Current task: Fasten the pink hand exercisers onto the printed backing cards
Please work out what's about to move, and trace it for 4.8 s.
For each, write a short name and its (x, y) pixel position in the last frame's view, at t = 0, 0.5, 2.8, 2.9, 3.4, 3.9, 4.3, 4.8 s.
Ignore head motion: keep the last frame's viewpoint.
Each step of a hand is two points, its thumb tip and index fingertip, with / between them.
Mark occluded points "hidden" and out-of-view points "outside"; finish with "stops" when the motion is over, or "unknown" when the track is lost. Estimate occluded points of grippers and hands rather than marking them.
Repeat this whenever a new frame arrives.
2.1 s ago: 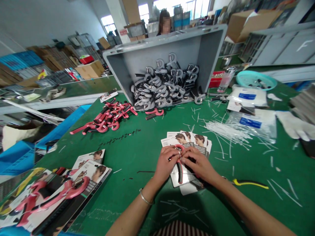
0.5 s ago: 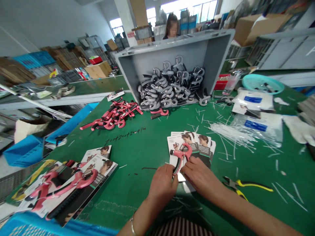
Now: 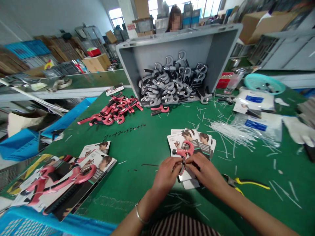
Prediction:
pink hand exerciser: (185, 155) (184, 155) (26, 172) stops
printed backing card: (188, 161) (188, 162) hidden hidden hidden (26, 177) stops
printed backing card: hidden hidden (186, 150) (186, 150) (186, 150) (185, 149) (167, 164) (163, 160)
white zip tie: hidden hidden hidden hidden (208, 162) (199, 163) (184, 152) (178, 156)
left hand: (181, 166)/(184, 163) (182, 167)/(183, 169) (132, 163)/(133, 157) (154, 161)/(158, 157) (201, 168)/(202, 169) (179, 152)/(174, 145) (161, 163)/(158, 157) (156, 159)/(158, 156)
right hand: (186, 165)/(186, 167) (186, 168)/(187, 170) (227, 148)/(229, 150) (231, 148)/(233, 150) (213, 166)/(210, 163) (207, 156)/(204, 159) (187, 150)/(184, 151) (177, 158)/(174, 157)

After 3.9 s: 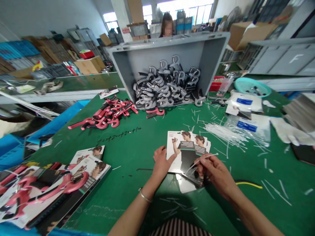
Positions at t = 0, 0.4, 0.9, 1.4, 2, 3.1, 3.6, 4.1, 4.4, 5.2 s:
printed backing card: (181, 152) (163, 168) (159, 164) (161, 172) (162, 177) (162, 174) (166, 167) (167, 171) (166, 173) (163, 166)
white zip tie: (194, 165) (179, 155) (174, 160) (174, 167) (173, 165) (174, 168) (176, 162) (176, 167) (175, 167) (171, 164)
left hand: (175, 155)/(170, 148) (156, 167)/(154, 161) (152, 164)/(153, 160) (157, 166)/(157, 162) (157, 188)/(158, 174) (162, 173)/(163, 175) unknown
right hand: (202, 158)/(199, 161) (182, 153)/(180, 154) (173, 162)/(169, 160) (168, 166)/(165, 166) (170, 165)/(166, 165) (170, 166)/(166, 165) (173, 162)/(167, 158) (175, 168)/(169, 164) (176, 168)/(169, 167) (168, 170)/(168, 162)

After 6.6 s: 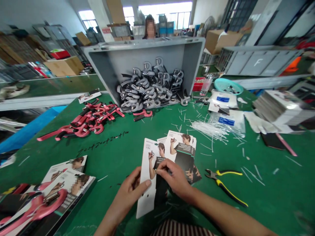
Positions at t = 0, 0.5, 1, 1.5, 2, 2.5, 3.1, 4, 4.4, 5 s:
printed backing card: (154, 176) (164, 162) (168, 159) (173, 187) (179, 185) (175, 195) (165, 188) (182, 181) (181, 181) (188, 198)
white zip tie: hidden hidden hidden (213, 143) (181, 148) (138, 154) (145, 135) (184, 157) (176, 161) (183, 160)
left hand: (149, 176)/(149, 166) (158, 161)/(157, 156) (155, 166)/(155, 161) (154, 174)/(156, 167) (163, 172)/(164, 169) (157, 179)/(158, 177) (147, 175)/(149, 174) (165, 169)/(166, 164) (166, 169)/(168, 164) (165, 179)/(163, 179)
right hand: (157, 169)/(159, 171) (210, 138)/(210, 137) (206, 137)/(206, 137) (205, 134)/(204, 134) (183, 150)/(181, 148) (149, 151)/(148, 150) (152, 141)/(149, 142) (185, 159)/(182, 156) (174, 166)/(170, 166) (177, 165)/(177, 167)

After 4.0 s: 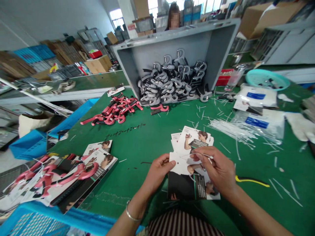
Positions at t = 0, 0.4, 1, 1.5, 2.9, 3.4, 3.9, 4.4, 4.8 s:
printed backing card: (192, 177) (191, 176) (197, 193) (199, 194) (199, 196) (195, 197) (195, 198) (191, 198) (190, 211)
white zip tie: (197, 154) (189, 157) (196, 157) (202, 163) (201, 168) (195, 173) (190, 167) (184, 169) (187, 192)
left hand: (177, 163)/(178, 158) (178, 163)/(180, 158) (176, 171)/(174, 171) (173, 188)/(181, 187) (184, 172)/(181, 161) (171, 156)/(173, 155) (178, 172)/(180, 170) (179, 179)/(183, 178) (172, 188)/(176, 190)
right hand: (199, 156)/(195, 152) (186, 161)/(181, 160) (189, 160)/(189, 163) (187, 159)/(188, 162) (188, 160)/(188, 162) (185, 164)/(186, 166) (187, 165)/(186, 166) (182, 168)/(182, 170) (181, 179)/(180, 181)

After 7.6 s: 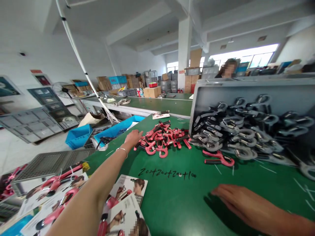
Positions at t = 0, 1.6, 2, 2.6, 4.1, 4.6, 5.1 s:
pile of pink hand exercisers: (161, 138) (167, 149) (197, 175) (204, 178) stops
left hand: (143, 131)/(141, 134) (164, 145)/(160, 141) (197, 172)/(188, 160) outside unknown
right hand: (213, 190)/(204, 188) (174, 158)/(175, 153) (221, 193)/(215, 186) unknown

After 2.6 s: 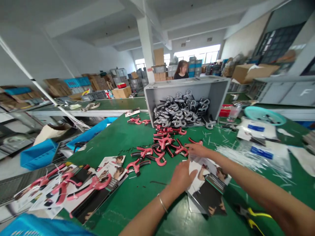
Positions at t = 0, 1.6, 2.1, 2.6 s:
pink hand exerciser: hidden (223, 151) (215, 167) (204, 189)

